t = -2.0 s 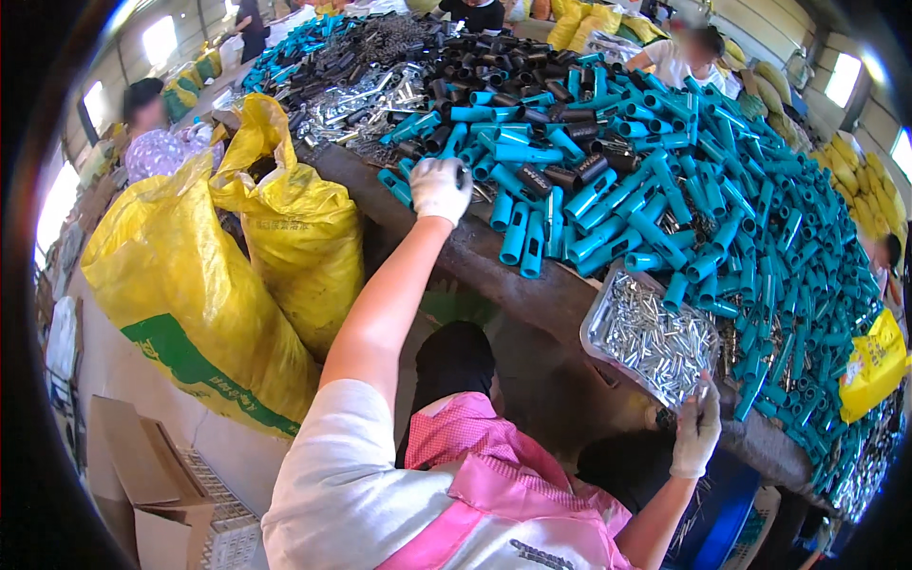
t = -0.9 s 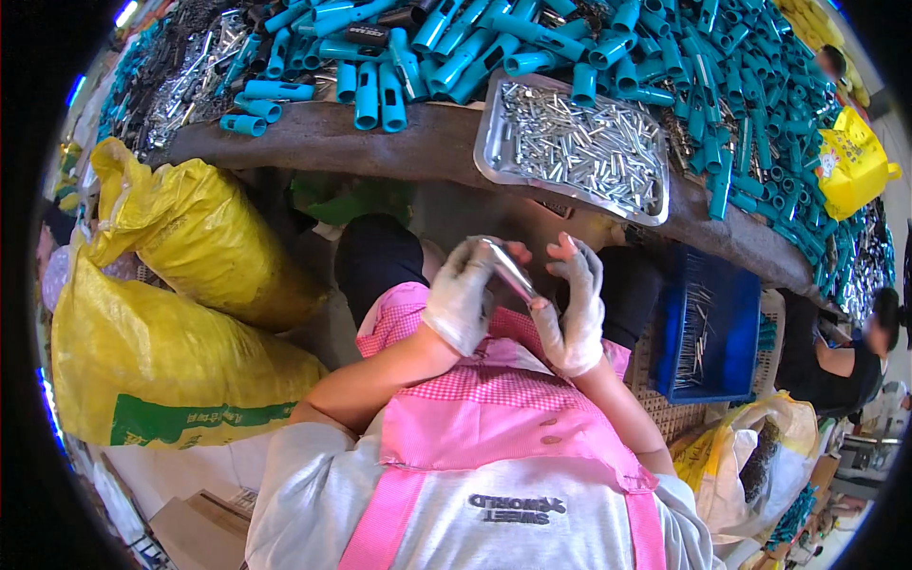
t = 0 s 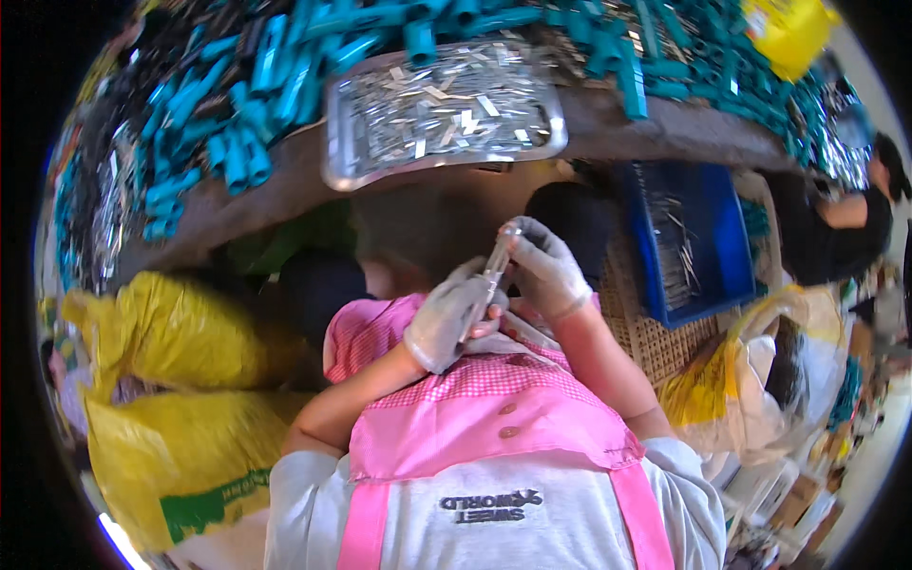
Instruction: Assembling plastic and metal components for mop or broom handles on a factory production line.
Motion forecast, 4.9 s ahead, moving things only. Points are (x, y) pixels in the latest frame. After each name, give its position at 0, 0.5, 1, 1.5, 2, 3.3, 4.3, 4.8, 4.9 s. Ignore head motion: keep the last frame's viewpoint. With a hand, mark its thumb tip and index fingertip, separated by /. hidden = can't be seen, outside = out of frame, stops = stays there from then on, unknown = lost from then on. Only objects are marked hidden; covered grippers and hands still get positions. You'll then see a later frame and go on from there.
slotted silver metal tube: (487, 281) (487, 269) (482, 258) (495, 266) (455, 236) (437, 292) (459, 311) (462, 300) (453, 296)
thin metal rod: hidden hidden hidden (649, 207) (455, 255) (500, 259) (497, 290) hidden hidden
left hand: (481, 279)/(499, 271) (477, 269)/(487, 259) (473, 259)/(482, 251) (489, 263)/(497, 247) (449, 245)/(453, 222) (429, 287)/(453, 275) (457, 308)/(482, 291) (455, 291)/(480, 281) (448, 287)/(466, 280)
right hand: (512, 236)/(505, 232) (650, 210)/(648, 211) (623, 180)/(627, 187) (654, 208)/(650, 198) (494, 277)/(487, 260) (517, 258)/(512, 250) (515, 283)/(503, 264) (506, 258)/(496, 253) (514, 227)/(503, 214)

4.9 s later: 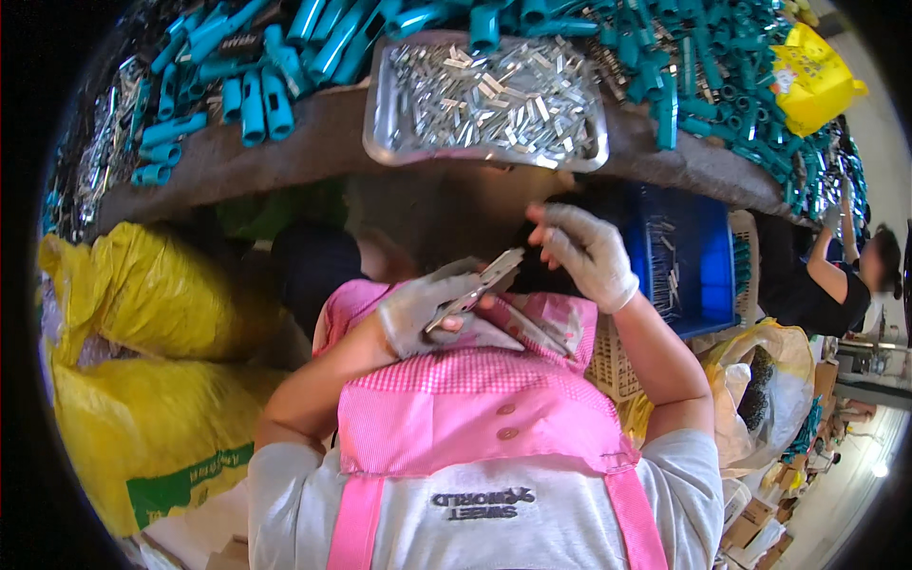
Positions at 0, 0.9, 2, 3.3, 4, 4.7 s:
slotted silver metal tube: (475, 289) (467, 246) (469, 233) (442, 306) (445, 289) hidden
teal slotted plastic sleeve: (667, 114) (667, 114) (683, 108) (503, 280) (463, 268) (456, 237)
left hand: (472, 280)/(488, 276) (462, 240)/(472, 228) (454, 235)/(462, 234) (464, 265)/(469, 289) (441, 272)/(458, 265) (439, 250)/(455, 238)
right hand: (548, 232)/(537, 217) (640, 114)/(637, 95) (674, 123)/(698, 109) (522, 244)/(520, 252) (492, 208)/(490, 193) (470, 252)/(469, 241)

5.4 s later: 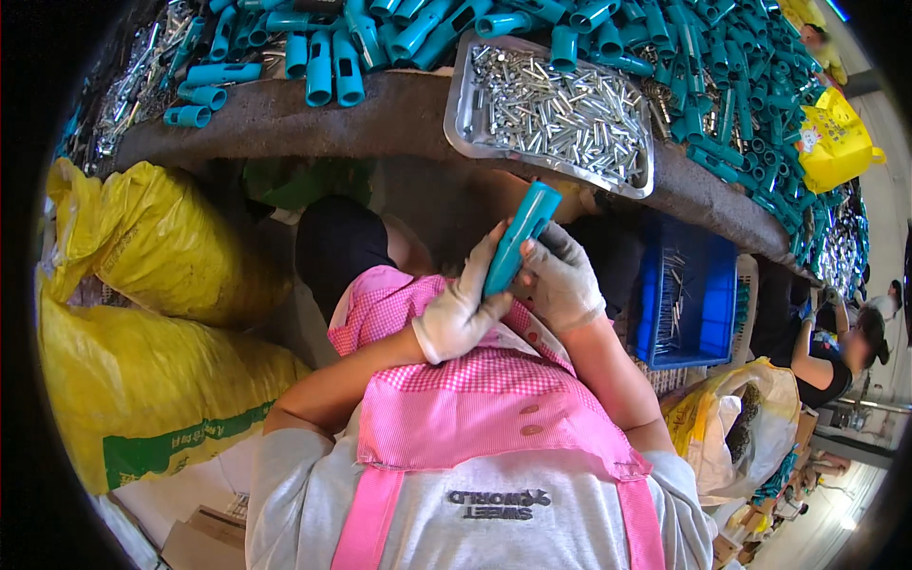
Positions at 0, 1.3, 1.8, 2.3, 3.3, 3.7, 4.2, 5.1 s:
slotted silver metal tube: hidden (436, 289) (443, 281) (444, 284) (424, 274) (414, 266) (411, 284) (384, 270)
teal slotted plastic sleeve: (520, 239) (438, 195) (452, 185) (461, 192) (419, 173) (409, 175) (432, 162) (378, 169)
small silver pin: hidden (509, 103) (463, 180) (468, 204) hidden hidden hidden hidden
small silver pin: hidden hidden hidden hidden hidden (510, 81) (459, 172) hidden
left hand: (507, 295)/(497, 227) (420, 189)/(455, 192) (433, 182)/(463, 176) (445, 192)/(470, 180) (407, 171)/(425, 180) (389, 166)/(426, 169) (417, 157)/(471, 132) (353, 163)/(396, 170)
right hand: (527, 245)/(516, 228) (517, 112)/(517, 105) (479, 192)/(474, 180) (479, 209)/(478, 204) (493, 104)/(492, 90) (516, 88)/(519, 80) (470, 175)/(469, 165) (436, 205)/(435, 171)

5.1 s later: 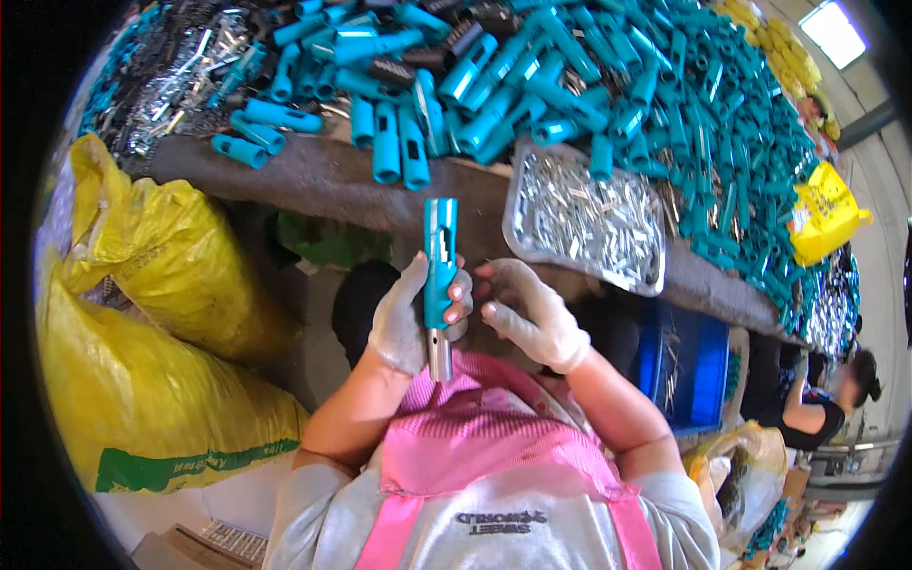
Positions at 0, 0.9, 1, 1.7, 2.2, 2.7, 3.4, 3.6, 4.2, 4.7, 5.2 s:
teal slotted plastic sleeve: (440, 262) (482, 290) (493, 317) (514, 331) (525, 343) (542, 337) (501, 338) (508, 332) (508, 335) (503, 334) (465, 382)
black grip sleeve with white lettering: hidden (543, 270) (551, 294) (532, 316) (547, 325) (572, 326) (518, 326) (522, 322) (524, 320) (520, 315) (495, 369)
dark coil spring: hidden hidden hidden hidden hidden (637, 313) (546, 308) (545, 306) (547, 302) (549, 285) (537, 353)
teal pistol-grip handle: hidden hidden hidden hidden hidden hidden hidden hidden (705, 71) (718, 186) (598, 340)
left hand: (417, 254)/(456, 265) (463, 322)/(451, 290) (475, 337)/(467, 304) (543, 349)/(527, 311) (558, 358)/(544, 323) (571, 360)/(567, 317) (532, 352)/(525, 314) (533, 348)/(525, 317) (538, 350)/(530, 316) (534, 344)/(523, 310) (492, 394)/(493, 357)
right hand: (491, 302)/(489, 270) (536, 299)/(541, 239) (550, 320)/(553, 263) (663, 228)/(672, 227) (671, 227)/(669, 224) (639, 320)/(635, 308) (708, 98)/(706, 88) (694, 78)/(696, 76) (700, 82)/(703, 69) (725, 193)/(698, 176) (600, 370)/(604, 335)

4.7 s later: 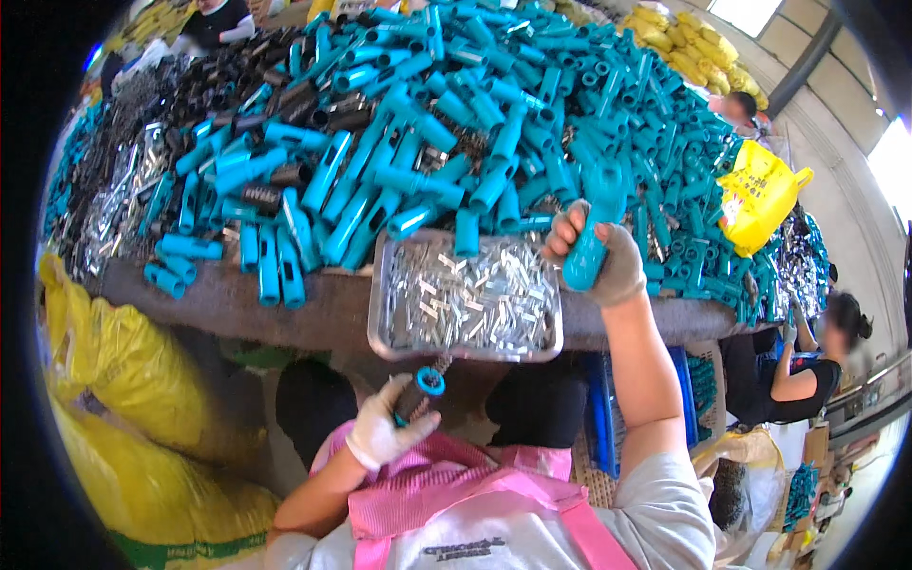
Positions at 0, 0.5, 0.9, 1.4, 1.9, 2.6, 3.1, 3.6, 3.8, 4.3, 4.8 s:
teal slotted plastic sleeve: (405, 416) (380, 463) hidden hidden hidden hidden hidden hidden hidden hidden hidden
black grip sleeve with white lettering: (418, 396) (405, 449) (427, 498) (413, 460) (437, 499) (438, 489) (427, 472) (441, 500) (445, 501) (450, 504) (427, 446)
dark coil spring: (442, 363) (441, 430) hidden hidden hidden hidden hidden hidden hidden hidden hidden
teal pistol-grip handle: (596, 221) (491, 412) (489, 453) (494, 466) (499, 458) (501, 471) (512, 503) (509, 464) (508, 458) (522, 471) (516, 452)
left hand: (436, 422)/(421, 391) (408, 472)/(401, 438) (422, 522)/(444, 504) (385, 453)/(398, 438) (435, 521)/(452, 497) (430, 506)/(440, 484) (421, 485)/(423, 459) (435, 524)/(454, 506) (431, 526)/(454, 512) (434, 531)/(456, 518) (408, 462)/(417, 435)
right hand: (603, 227)/(574, 216) (500, 441)/(496, 406) (487, 467)/(474, 469) (477, 452)/(464, 483) (498, 471)/(481, 468) (495, 487)/(485, 481) (486, 472)/(476, 430) (512, 476)/(496, 475) (513, 469)/(491, 480) (516, 478)/(505, 487) (534, 453)/(503, 433)

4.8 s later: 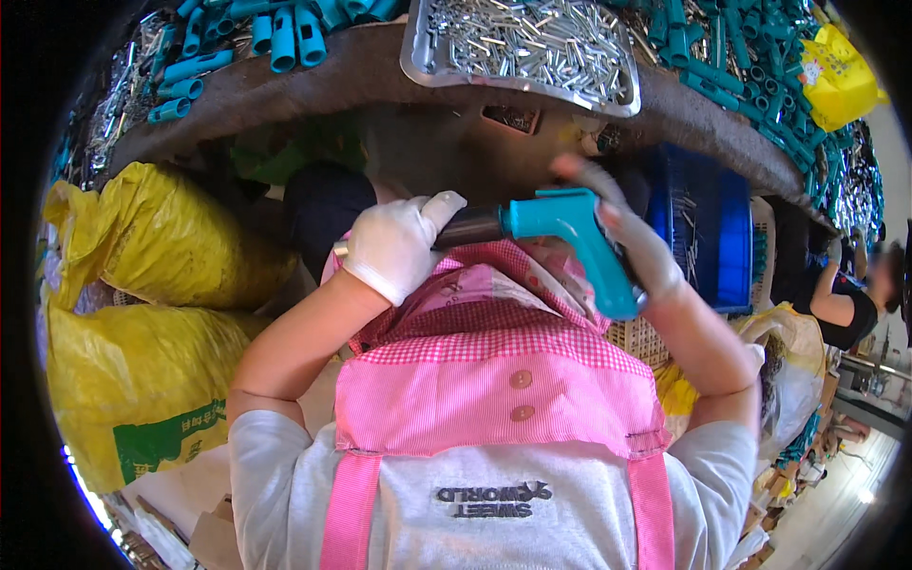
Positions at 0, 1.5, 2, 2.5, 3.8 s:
slotted silver metal tube: (346, 248) hidden (296, 146) (331, 9) (520, 163)
teal slotted plastic sleeve: hidden hidden hidden (390, 62) (455, 198)
black grip sleeve with white lettering: (467, 227) (430, 199) (460, 174) (467, 140) hidden
teal pistol-grip handle: (577, 239) (539, 169) (547, 208) (530, 232) (364, 212)
left hand: (443, 249)/(455, 210) (452, 239)/(449, 193) (418, 158)/(439, 145) (403, 27)/(430, 17) (497, 190)/(517, 180)
right hand: (610, 217)/(567, 197) (654, 178)/(589, 128) (542, 193)/(497, 183) (537, 208)/(467, 181) (594, 138)/(581, 115)

